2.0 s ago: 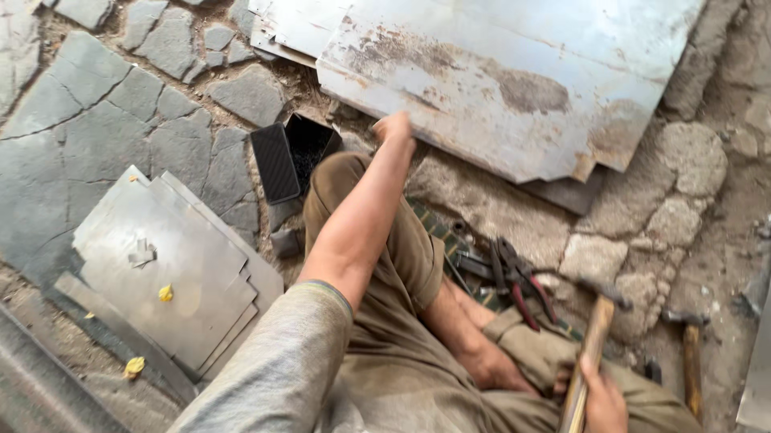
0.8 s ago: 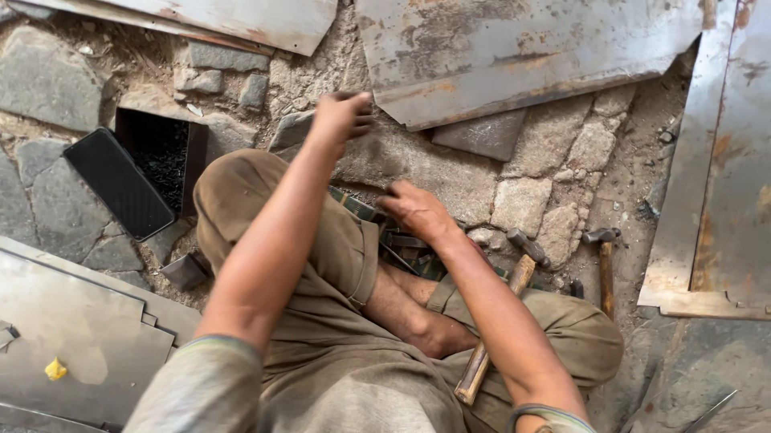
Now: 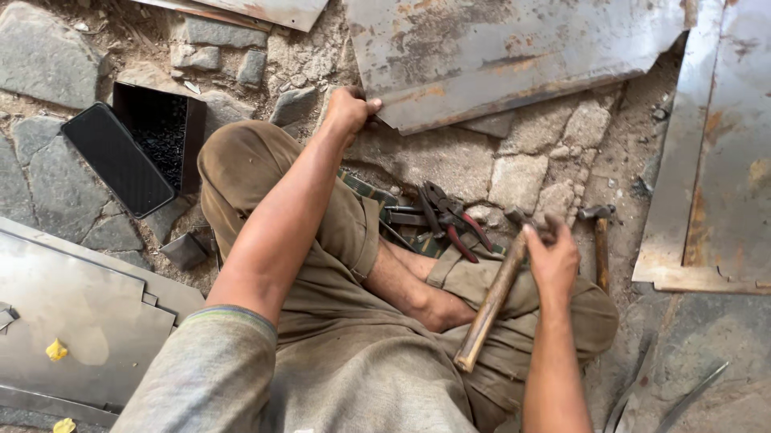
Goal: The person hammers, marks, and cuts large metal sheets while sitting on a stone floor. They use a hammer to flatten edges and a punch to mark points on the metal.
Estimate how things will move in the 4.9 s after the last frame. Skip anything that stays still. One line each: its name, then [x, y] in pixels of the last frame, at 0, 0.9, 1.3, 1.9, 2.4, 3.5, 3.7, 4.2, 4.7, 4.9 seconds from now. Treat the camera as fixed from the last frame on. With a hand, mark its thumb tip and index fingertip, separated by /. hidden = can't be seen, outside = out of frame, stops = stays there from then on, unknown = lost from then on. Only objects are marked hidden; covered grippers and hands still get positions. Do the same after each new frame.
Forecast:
large rust-stained metal sheet with notched corners: [506, 54] [508, 134] [508, 134] [508, 134] [508, 134] [515, 57] [535, 41] [532, 28] [480, 26] [436, 15]
large ball-peen hammer with wooden handle: [499, 289] [508, 298] [511, 291] [527, 315] [514, 244] [517, 214] [539, 195] [494, 169] [469, 270] [469, 270]
slim steel punch: hidden hidden [418, 202] [419, 103] [407, 90] [363, 91] [394, 84] [407, 85] [285, 52] [221, 53]
left hand: [380, 102]/[373, 100] [413, 234]/[407, 233] [417, 209]/[408, 207] [426, 94]/[414, 89] [418, 87]/[406, 83] [384, 96]/[365, 95] [420, 103]/[399, 97] [426, 94]/[399, 85] [317, 69]/[310, 67] [255, 60]/[250, 68]
right hand: [525, 228]/[547, 216] [498, 257]/[539, 232] [500, 252]/[542, 228] [512, 297]/[504, 289] [503, 280]/[493, 273] [516, 243]/[503, 249] [536, 236]/[515, 238] [497, 198]/[498, 210] [511, 213]/[507, 227] [541, 99]/[521, 114]

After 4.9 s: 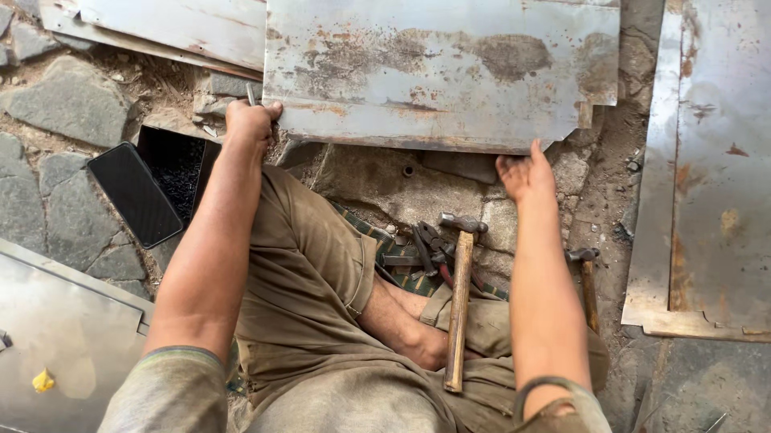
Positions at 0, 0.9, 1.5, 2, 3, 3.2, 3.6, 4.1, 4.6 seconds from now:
large rust-stained metal sheet with notched corners: [440, 70] [503, 119] [514, 137] [514, 137] [508, 108] [514, 90] [520, 85] [493, 94] [482, 121]
large ball-peen hammer with wooden handle: [460, 298] [460, 298] [484, 310] [509, 307] [503, 267] [548, 240] [474, 194] [502, 321] [509, 335]
slim steel punch: [252, 96] [318, 98] [415, 144] [443, 166] [374, 157] [387, 148] [395, 132] [331, 102] [324, 120]
left hand: [280, 103]/[276, 109] [336, 113]/[319, 113] [423, 141]/[410, 135] [449, 176]/[439, 166] [395, 157]/[391, 164] [410, 148]/[403, 152] [414, 134]/[412, 141] [355, 102]/[349, 106] [341, 114]/[336, 121]
right hand: [538, 145]/[521, 158] [557, 205]/[553, 210] [462, 317]/[466, 304] [480, 316]/[486, 316] [502, 286]/[494, 293] [545, 277]/[523, 272] [485, 214]/[492, 223] [509, 315]/[488, 330] [516, 327]/[493, 336]

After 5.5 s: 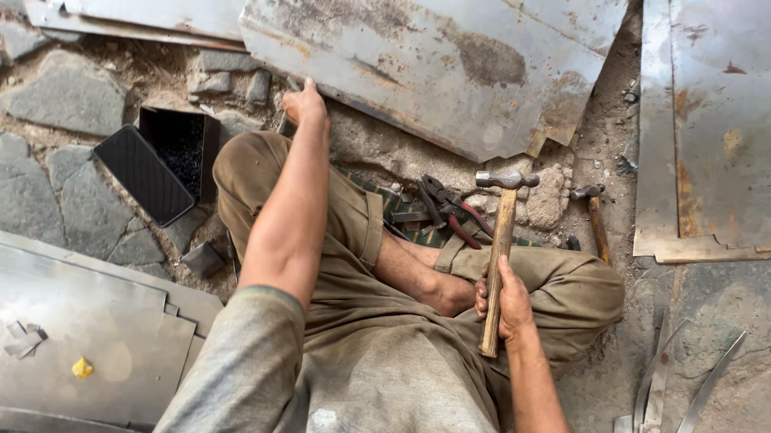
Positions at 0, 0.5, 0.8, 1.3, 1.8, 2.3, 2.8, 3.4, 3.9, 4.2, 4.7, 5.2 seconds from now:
large rust-stained metal sheet with notched corners: [440, 60] [447, 57] [447, 57] [447, 57] [447, 57] [441, 35] [459, 21] [434, 45] [432, 57] [434, 58] [432, 66] [432, 65]
large ball-peen hammer with wooden handle: [500, 253] [516, 242] [504, 234] [535, 172] [479, 158] [486, 170] [466, 131] [538, 228] [535, 238] [535, 243] [533, 237] [522, 242]
slim steel punch: [294, 85] [394, 98] [395, 102] [416, 114] [410, 105] [343, 100] [362, 81] [302, 87] [342, 97] stops
left hand: [308, 78]/[301, 91] [403, 93]/[389, 90] [407, 101]/[394, 97] [418, 124]/[410, 116] [415, 114]/[406, 111] [363, 98]/[355, 107] [383, 81]/[374, 86] [328, 77]/[323, 85] [366, 99]/[356, 103] [363, 99]/[354, 103] [363, 100]/[353, 104] [352, 89]/[346, 85]
right hand: [507, 257]/[487, 272] [521, 257]/[498, 267] [512, 248]/[488, 259] [472, 210]/[471, 213] [471, 199]/[469, 202] [485, 203]/[476, 213] [449, 152]/[463, 150] [541, 247]/[521, 259] [534, 259]/[515, 270] [531, 267]/[514, 276] [531, 263]/[515, 273] [521, 265]/[504, 274]

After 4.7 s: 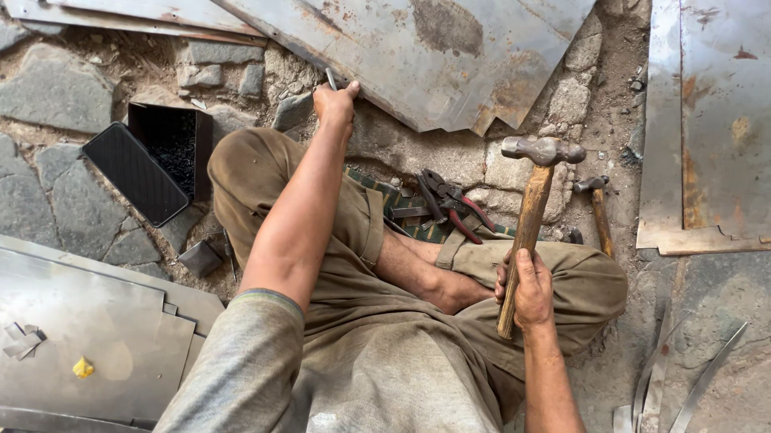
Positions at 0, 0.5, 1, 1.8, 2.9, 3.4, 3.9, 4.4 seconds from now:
large rust-stained metal sheet with notched corners: [428, 48] [428, 47] [428, 47] [428, 47] [454, 15] [443, 11] [473, 16] outside
large ball-peen hammer with wooden handle: [528, 226] [517, 230] [509, 208] [517, 155] [466, 133] [492, 152] [516, 266] [516, 266]
slim steel punch: [331, 82] [331, 77] [399, 96] [412, 94] [380, 74] [368, 74] hidden hidden
left hand: [357, 84]/[346, 88] [345, 73]/[339, 69] [406, 96]/[395, 92] [411, 98]/[409, 91] [399, 71]/[385, 75] [389, 67]/[375, 67] [459, 135]/[456, 140] [404, 189]/[400, 150]
right hand: [526, 252]/[509, 261] [515, 253]/[498, 262] [508, 242]/[490, 247] [508, 201]/[495, 208] [474, 164]/[485, 173] [492, 186]/[488, 201] [540, 218]/[533, 220] [579, 169]/[579, 158]

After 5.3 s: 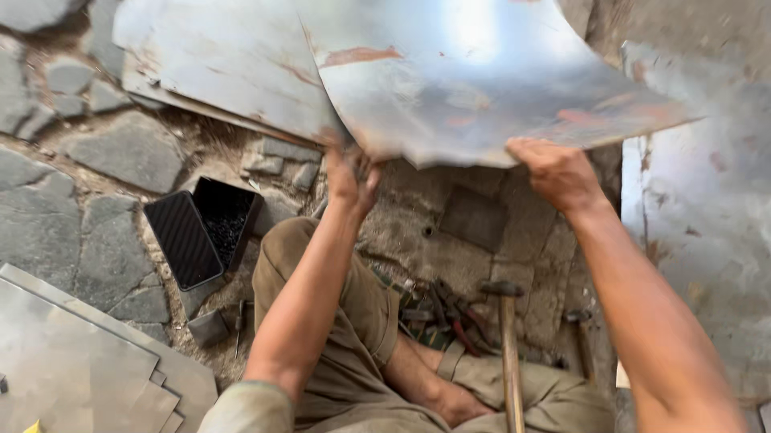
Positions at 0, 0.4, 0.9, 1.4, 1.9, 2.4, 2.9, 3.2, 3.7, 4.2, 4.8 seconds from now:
large rust-stained metal sheet with notched corners: [464, 78] [492, 120] [474, 142] [466, 153] [470, 157] [482, 167] stops
large ball-peen hammer with wooden handle: [510, 355] [510, 355] [510, 355] [510, 355] [510, 355] [505, 325] [494, 321] [496, 326] [506, 325] [507, 255] [484, 236]
slim steel punch: hidden hidden [369, 164] [381, 169] [393, 173] [406, 179] [419, 180] [406, 174] [412, 174] [425, 184] [433, 185]
left hand: [322, 128]/[377, 131] [401, 162]/[389, 167] [392, 165]/[386, 165] [387, 179]/[374, 187] [379, 189]/[373, 195] [399, 167]/[390, 160] [425, 188]/[426, 180] [414, 171]/[407, 170] [419, 171]/[412, 170] [430, 193]/[426, 189] [432, 193]/[425, 191]
right hand: [537, 152]/[509, 143] [491, 201]/[497, 183] [410, 211]/[431, 203] [446, 203]/[446, 206] [441, 208]/[440, 211] [488, 330]/[517, 314] [489, 321]/[476, 315] [484, 331]/[478, 328] [489, 347]/[485, 337] [493, 289]/[492, 288] [511, 273]/[514, 268]

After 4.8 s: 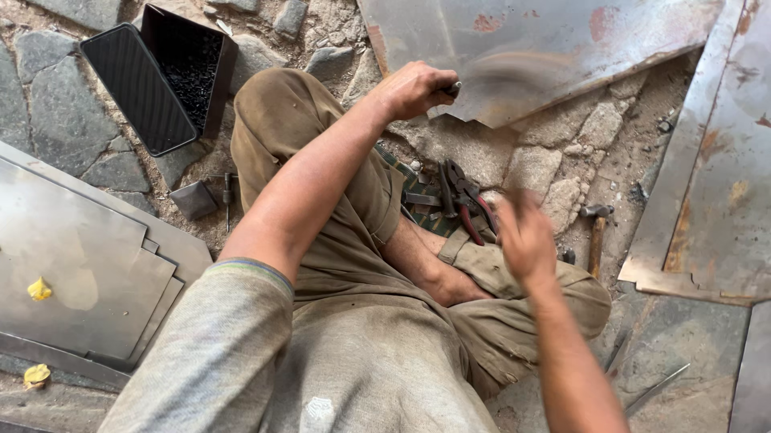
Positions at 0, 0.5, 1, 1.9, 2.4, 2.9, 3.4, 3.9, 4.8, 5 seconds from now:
large ball-peen hammer with wooden handle: [516, 162] [519, 159] [506, 148] [560, 188] [542, 192] [527, 169] [551, 265] [553, 272] [546, 236] [528, 265]
slim steel punch: [453, 89] [451, 86] [446, 77] [448, 86] [455, 80] [453, 75] [457, 84] [434, 87] [444, 82] [391, 47]
left hand: [449, 100]/[442, 96] [448, 98]/[441, 91] [445, 90]/[443, 88] [452, 101]/[460, 85] [457, 96]/[455, 89] [457, 89]/[448, 86] [472, 91]/[461, 90] [443, 75]/[438, 80] [460, 96]/[448, 93] [399, 51]/[400, 40]
right hand: [534, 207]/[537, 202] [524, 192]/[521, 198] [497, 185]/[509, 181] [528, 205]/[515, 219] [519, 178]/[515, 183] [524, 184]/[540, 148] [543, 258]/[520, 273] [529, 258]/[504, 269] [522, 226]/[497, 238] [513, 249]/[489, 266]

